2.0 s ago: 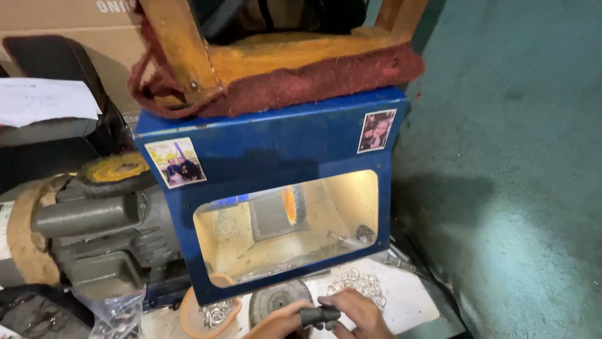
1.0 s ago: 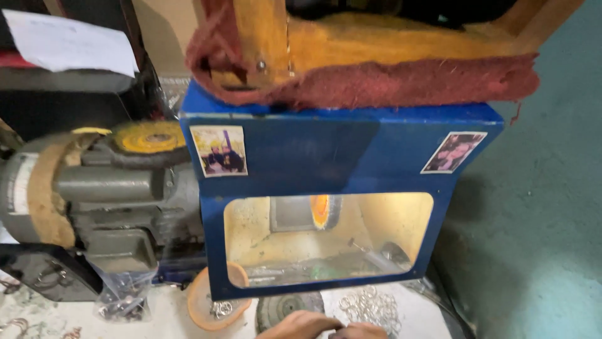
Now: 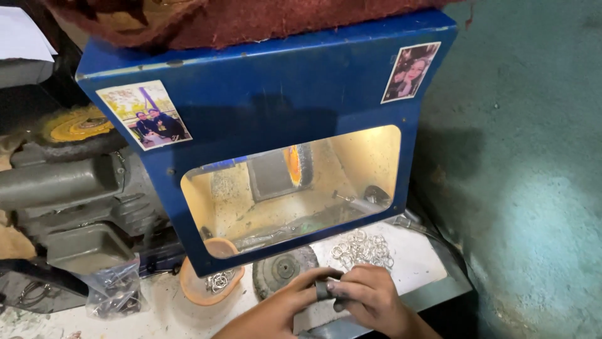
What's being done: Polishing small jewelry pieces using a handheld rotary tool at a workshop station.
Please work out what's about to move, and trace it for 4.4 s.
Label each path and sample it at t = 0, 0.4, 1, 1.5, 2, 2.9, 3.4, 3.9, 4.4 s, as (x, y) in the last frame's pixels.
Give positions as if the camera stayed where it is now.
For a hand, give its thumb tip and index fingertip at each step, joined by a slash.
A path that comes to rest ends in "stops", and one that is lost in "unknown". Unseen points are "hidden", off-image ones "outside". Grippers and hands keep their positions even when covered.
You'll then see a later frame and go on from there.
left hand: (334, 332)/(352, 284) (332, 326)/(344, 278) (323, 317)/(340, 292) (328, 326)/(340, 296) (298, 337)/(336, 295) (289, 310)/(279, 292) (293, 313)/(281, 294) (293, 312)/(279, 295) (293, 320)/(276, 305)
right hand: (333, 301)/(331, 284) (340, 288)/(327, 288) (342, 299)/(334, 284) (337, 297)/(328, 282) (350, 314)/(347, 278) (375, 250)/(377, 236) (361, 254)/(363, 245) (345, 252)/(343, 239) (359, 248)/(356, 238)

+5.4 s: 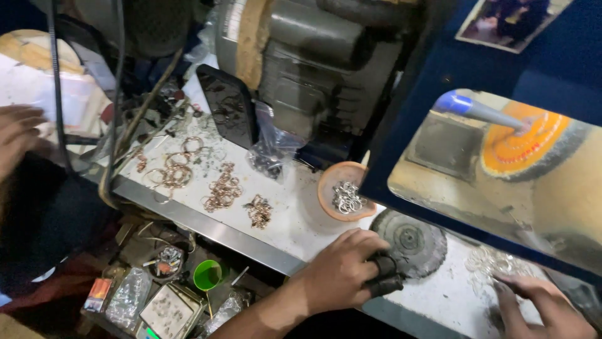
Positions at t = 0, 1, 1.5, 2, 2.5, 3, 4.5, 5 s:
small silver ring: hidden (426, 263) (421, 274) (419, 272) (413, 274) stops
left hand: (396, 290)/(388, 264) (391, 287)/(394, 257) (391, 288)/(393, 261) (383, 279)/(409, 254) (399, 278)/(406, 259) (415, 283)/(404, 261) (410, 281)/(397, 262) (410, 286)/(401, 259)
right hand: (499, 284)/(497, 273) (432, 265)/(423, 254) (422, 275)/(431, 273) (423, 269)/(438, 266) (415, 271)/(442, 260) (474, 271)/(494, 259) (465, 266)/(478, 256) (481, 278)/(505, 261)

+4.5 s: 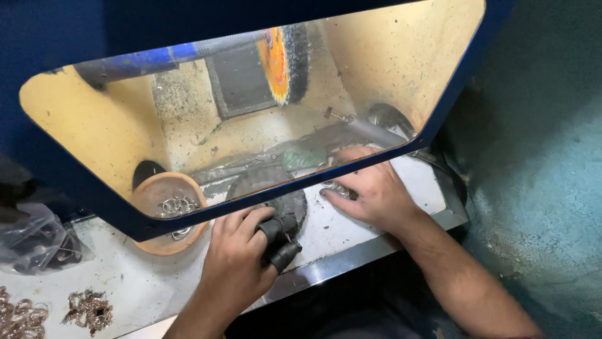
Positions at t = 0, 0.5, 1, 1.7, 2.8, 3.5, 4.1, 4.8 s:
gray handheld rotary tool with black cable: (376, 133) (376, 133) (374, 132) (418, 202) (377, 141) (358, 184) (323, 195) (343, 214)
small silver ring: (288, 237) (288, 237) (287, 240) (288, 242) (303, 211) (304, 207) (289, 233) (287, 235)
left hand: (289, 247)/(267, 241) (292, 251)/(270, 234) (296, 255)/(275, 232) (296, 260)/(293, 226) (314, 229)/(303, 206) (314, 220)/(302, 200) (287, 245)/(277, 232) (291, 246)/(275, 239)
right hand: (325, 194)/(328, 177) (342, 192)/(350, 164) (373, 146)/(369, 119) (410, 217)/(421, 181) (354, 160)/(376, 122) (351, 191)/(359, 175) (303, 232)/(329, 182) (344, 220)/(346, 204)

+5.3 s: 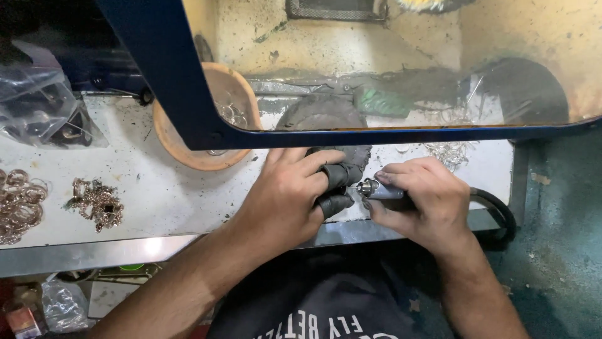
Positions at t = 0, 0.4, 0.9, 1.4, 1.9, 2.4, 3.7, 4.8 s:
left hand: (338, 200)/(326, 189) (315, 199)/(325, 193) (325, 190)/(344, 179) (319, 195)/(327, 192) (334, 192)/(342, 181) (339, 190)/(350, 176) (348, 191)/(352, 176) (348, 194)/(352, 177)

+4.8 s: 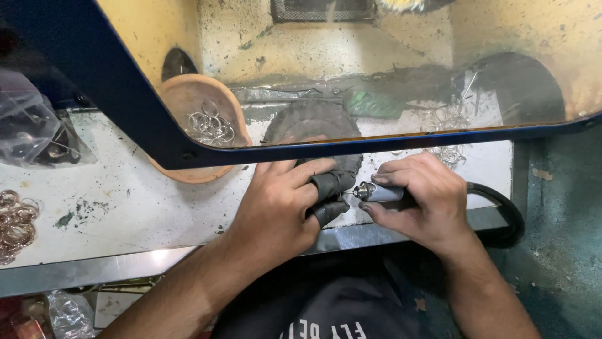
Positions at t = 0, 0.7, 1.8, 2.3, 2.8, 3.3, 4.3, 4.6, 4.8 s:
gray handheld rotary tool with black cable: (385, 193) (384, 192) (384, 192) (385, 195) (425, 188) (435, 185) (440, 170) (422, 157) (425, 163)
left hand: (340, 200)/(343, 183) (339, 200)/(339, 184) (340, 202)/(341, 183) (322, 202)/(339, 182) (342, 208)/(324, 192) (346, 212)/(326, 186) (323, 238)/(303, 217) (333, 242)/(310, 222) (333, 243)/(316, 213)
right hand: (364, 199)/(379, 180) (360, 200)/(378, 180) (361, 199)/(378, 179) (363, 201)/(378, 182) (395, 192)/(427, 177) (414, 180)/(441, 176) (422, 169)/(442, 144) (410, 168)/(421, 140) (403, 170)/(420, 142)

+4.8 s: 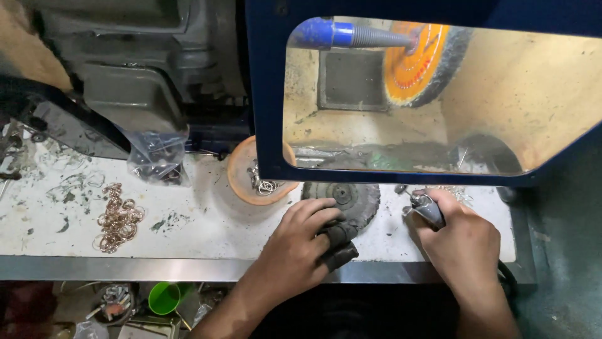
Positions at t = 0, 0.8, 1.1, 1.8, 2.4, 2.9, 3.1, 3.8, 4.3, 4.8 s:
gray handheld rotary tool with black cable: (430, 211) (388, 203) (390, 201) (422, 201) (412, 216) (401, 230) (394, 229) stops
left hand: (354, 254)/(342, 231) (335, 242)/(343, 220) (332, 237)/(344, 222) (339, 232)/(343, 223) (350, 236)/(342, 224) (358, 238)/(351, 216) (357, 236)/(355, 212) (345, 231)/(348, 220) stops
right hand: (412, 216)/(425, 195) (364, 224)/(384, 190) (366, 223)/(390, 190) (409, 206)/(428, 192) (407, 220)/(417, 205) (378, 234)/(395, 217) (373, 234)/(386, 219) stops

